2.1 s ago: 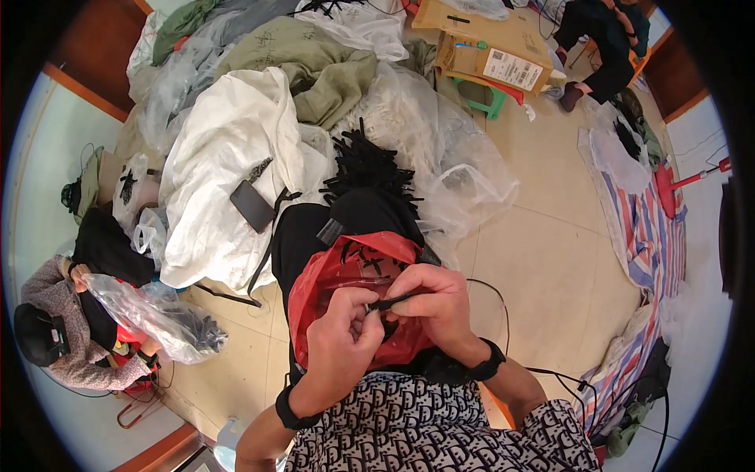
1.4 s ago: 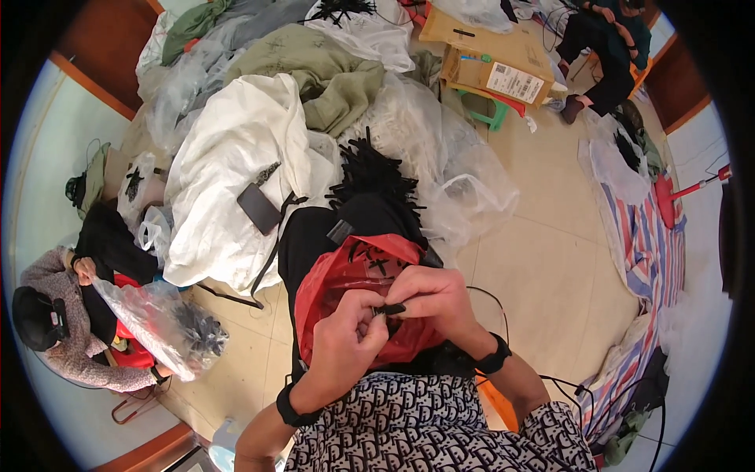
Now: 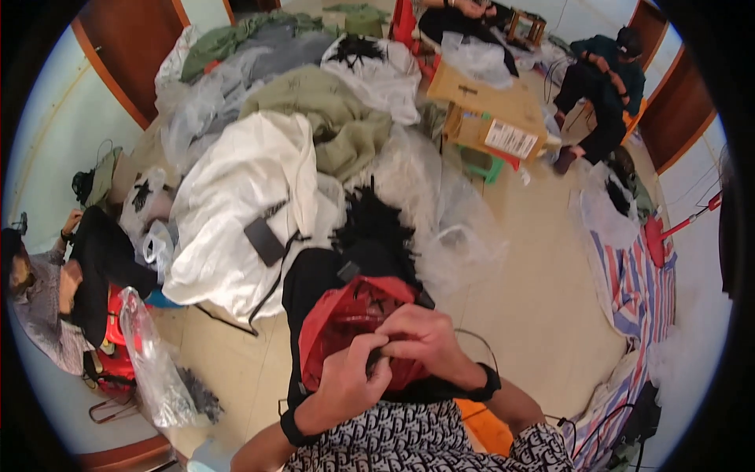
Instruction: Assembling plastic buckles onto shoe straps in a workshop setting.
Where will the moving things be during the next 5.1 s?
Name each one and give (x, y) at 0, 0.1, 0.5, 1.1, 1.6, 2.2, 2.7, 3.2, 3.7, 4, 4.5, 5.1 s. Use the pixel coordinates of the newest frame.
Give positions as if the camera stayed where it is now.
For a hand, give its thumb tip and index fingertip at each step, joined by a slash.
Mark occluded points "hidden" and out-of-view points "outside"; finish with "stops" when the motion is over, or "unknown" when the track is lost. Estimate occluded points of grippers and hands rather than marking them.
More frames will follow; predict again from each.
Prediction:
black shoe strap with plastic buckle: (375, 354) (373, 354) (378, 346) (382, 348) (393, 343) (395, 337) (393, 332) (398, 327) stops
left hand: (382, 358)/(382, 339) (381, 356)/(379, 338) (371, 351)/(373, 331) (382, 356)/(380, 339) (395, 351)/(387, 336) (389, 354)/(397, 324) (396, 348)/(391, 318) (394, 340)/(395, 320) (387, 334)/(387, 319) stops
right hand: (386, 349)/(384, 334) (387, 348)/(383, 333) (391, 352)/(387, 334) (397, 352)/(394, 336) (403, 343)/(404, 327) (408, 339)/(404, 321) (397, 338)/(400, 325) (403, 322)/(402, 318) (406, 315)/(404, 313) (407, 315)/(403, 313) (407, 320)/(403, 320) unknown

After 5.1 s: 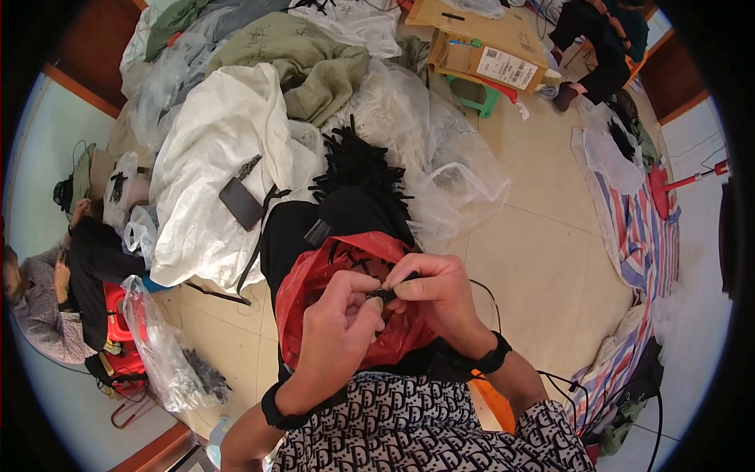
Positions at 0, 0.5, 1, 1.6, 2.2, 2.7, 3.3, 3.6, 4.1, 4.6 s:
black shoe strap with plastic buckle: (385, 294) (386, 295) (388, 295) (390, 294) (392, 292) (391, 291) (396, 295) (393, 304) (388, 324) (390, 333)
left hand: (373, 301)/(374, 287) (379, 303)/(374, 291) (385, 304)/(380, 292) (382, 302)/(381, 291) (383, 298)/(385, 289) (384, 298)/(384, 288) (385, 300)/(384, 289) (382, 308)/(382, 297) (381, 320)/(383, 309) (385, 326)/(386, 314)

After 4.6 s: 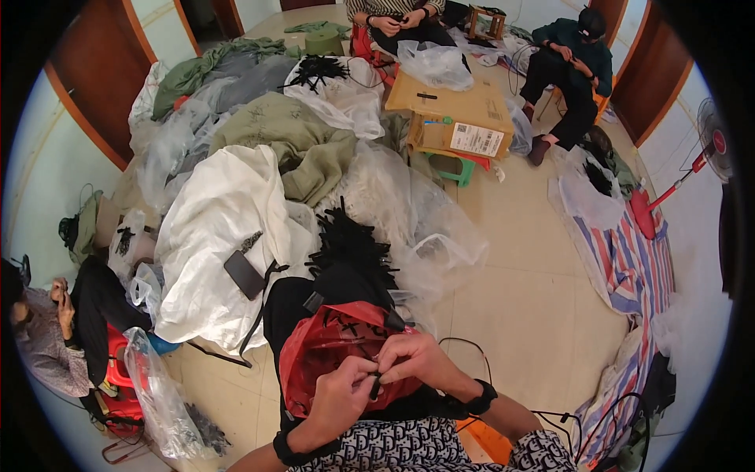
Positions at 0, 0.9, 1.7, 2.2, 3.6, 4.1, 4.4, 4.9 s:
black shoe strap with plastic buckle: (376, 382) (376, 378) (372, 377) (373, 377) (370, 374) (371, 369) stops
right hand: (383, 382)/(384, 372) (390, 381)/(391, 375) (383, 379)/(380, 368) (383, 380)/(377, 366) (382, 383)/(377, 365) (383, 371)/(376, 359) (382, 369)/(372, 354) (381, 369)/(376, 353)

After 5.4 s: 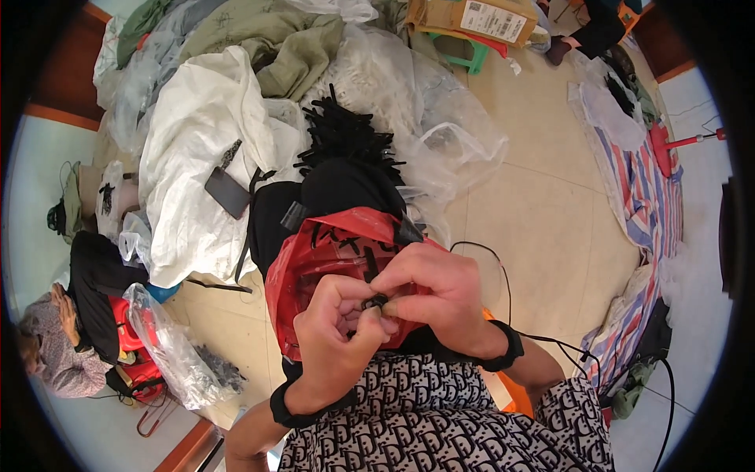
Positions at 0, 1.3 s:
black shoe strap with plastic buckle: (375, 301) (359, 299)
left hand: (375, 309)/(370, 296) (359, 311)/(356, 293)
right hand: (388, 304)/(383, 285) (380, 298)/(363, 277)

